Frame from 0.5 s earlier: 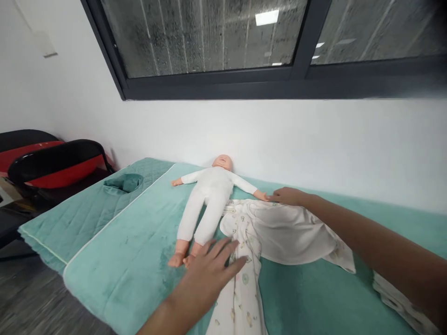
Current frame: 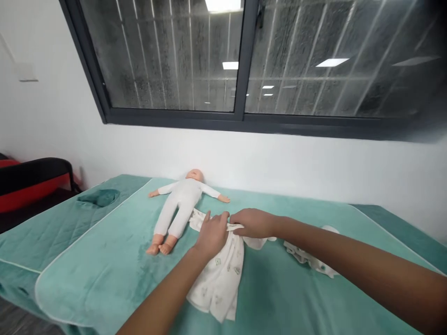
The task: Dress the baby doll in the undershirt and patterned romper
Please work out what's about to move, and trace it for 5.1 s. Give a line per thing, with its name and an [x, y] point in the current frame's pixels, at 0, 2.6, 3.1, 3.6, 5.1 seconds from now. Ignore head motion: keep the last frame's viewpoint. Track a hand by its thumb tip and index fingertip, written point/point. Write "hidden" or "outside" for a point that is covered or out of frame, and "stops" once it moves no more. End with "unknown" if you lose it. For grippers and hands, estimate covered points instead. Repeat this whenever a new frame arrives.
white patterned romper: [311, 260] [311, 260] [311, 260] [317, 241] [322, 258]

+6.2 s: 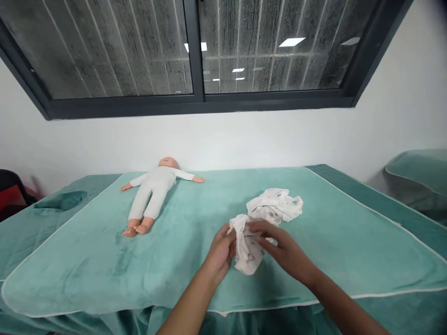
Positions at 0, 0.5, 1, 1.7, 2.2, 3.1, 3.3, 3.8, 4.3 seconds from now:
white baby shirt with teal print: [246, 244] [222, 231] [207, 247] [197, 239] [189, 251] [193, 240] [193, 247] [198, 248] [202, 237]
white patterned romper: [276, 206] [275, 205] [285, 212] [216, 260] [278, 229] [313, 243] [326, 241] [300, 210] [310, 223]
left hand: [241, 227]/[244, 223] [202, 216]/[210, 219] [185, 215]/[186, 219] [189, 235]/[188, 223] [159, 232]/[152, 214] [168, 222]/[168, 228] [168, 227]/[167, 232] [174, 226]/[179, 214] [186, 212]/[198, 199]
right hand: [260, 236]/[252, 228] [282, 211]/[279, 207] [293, 192]/[288, 191] [210, 261]/[210, 230] [281, 226]/[278, 212] [266, 237]/[260, 221] [292, 228]/[288, 215] [292, 212]/[290, 200] [222, 232]/[221, 215]

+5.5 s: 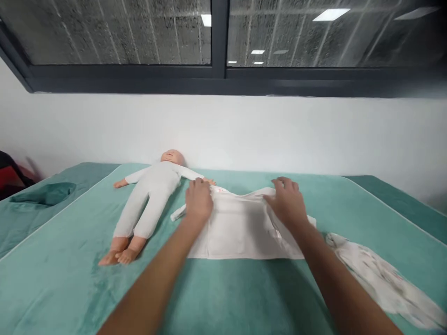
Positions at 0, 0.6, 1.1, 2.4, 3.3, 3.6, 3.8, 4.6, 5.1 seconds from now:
white baby shirt with teal print: [241, 225] [234, 211] [236, 215] [260, 250] [257, 227] [262, 233] [253, 231] [241, 223] [230, 220]
left hand: [207, 194]/[211, 189] [222, 200]/[223, 189] [227, 197]/[223, 194] [215, 253]/[219, 250] [219, 252]/[225, 250] [196, 238]/[200, 229] [181, 213]/[183, 202] [198, 215]/[196, 212] [189, 209]/[189, 209]
right hand: [268, 195]/[270, 186] [247, 194]/[247, 181] [244, 193]/[246, 187] [277, 252]/[277, 255] [310, 198]/[314, 193] [294, 205]/[292, 197] [290, 207]/[286, 199] [216, 207]/[219, 197] [203, 211]/[208, 212]

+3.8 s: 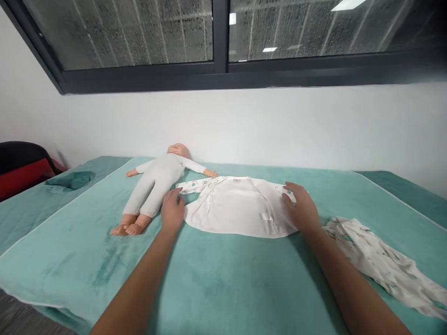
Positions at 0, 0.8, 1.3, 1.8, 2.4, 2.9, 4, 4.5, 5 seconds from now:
baby doll: [165, 170] [165, 170] [165, 170] [165, 170] [165, 170] [165, 170] [161, 175] [166, 166] [227, 181]
white baby shirt with teal print: [237, 207] [229, 202] [219, 198] [224, 202] [220, 202] [218, 204] [191, 190] stops
left hand: [180, 198]/[183, 189] [196, 200]/[195, 199] [187, 194]/[188, 194] [184, 194]/[185, 195] [184, 195]/[186, 196] [199, 209]/[204, 208] unknown
right hand: [285, 196]/[282, 189] [214, 195]/[218, 187] [201, 198]/[207, 200] [240, 185]/[244, 182] [241, 185]/[245, 179] [234, 213]/[238, 198] [175, 159]/[183, 160] [167, 144]/[167, 145] [226, 154]/[230, 155]

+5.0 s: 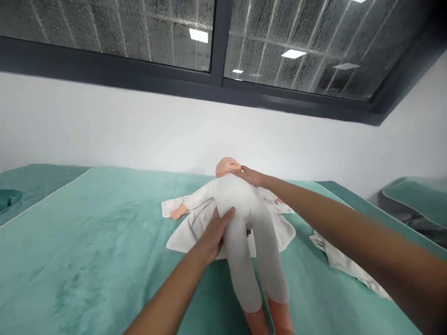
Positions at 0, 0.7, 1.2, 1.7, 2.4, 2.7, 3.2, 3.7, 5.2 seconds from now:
baby doll: [239, 201] [239, 212] [237, 211] [241, 213] [241, 209] [243, 207] [236, 204] [234, 211] [233, 221]
white baby shirt with teal print: [206, 228] [216, 233] [215, 228] [216, 224] [219, 219] [221, 221] [223, 216] [234, 206] [263, 223]
left hand: [234, 207]/[232, 200] [220, 210]/[222, 220] [204, 202]/[204, 201] unknown
right hand: [230, 170]/[230, 170] [204, 200]/[203, 194] [204, 189]/[205, 189] [208, 197]/[210, 197] [250, 188]/[249, 188] [261, 194]/[262, 195] [254, 200]/[259, 188] [253, 202]/[252, 190] [282, 193]/[280, 192]

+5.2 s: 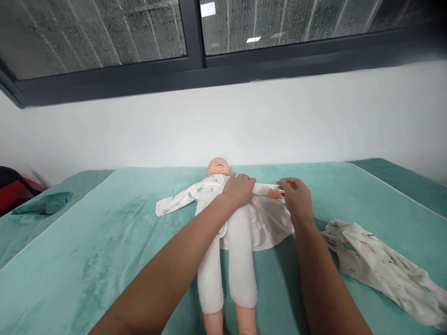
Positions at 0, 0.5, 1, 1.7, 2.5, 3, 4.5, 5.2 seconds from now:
baby doll: [227, 214] [218, 203] [211, 199] [219, 212] stops
white baby shirt with teal print: [248, 219] [251, 216] [246, 213] [235, 205] [217, 210] stops
left hand: [253, 193]/[254, 188] [250, 183]/[253, 177] [238, 188]/[241, 186] [231, 174]/[236, 173] [166, 207]/[168, 195] [156, 209]/[161, 195] [155, 209]/[159, 200] [169, 231]/[175, 233]
right hand: [281, 183]/[280, 181] [273, 192]/[275, 193] [285, 179]/[279, 183] [241, 197]/[234, 181] [222, 199]/[221, 184] [215, 186]/[215, 178] [246, 237]/[244, 231] [220, 192]/[221, 187]

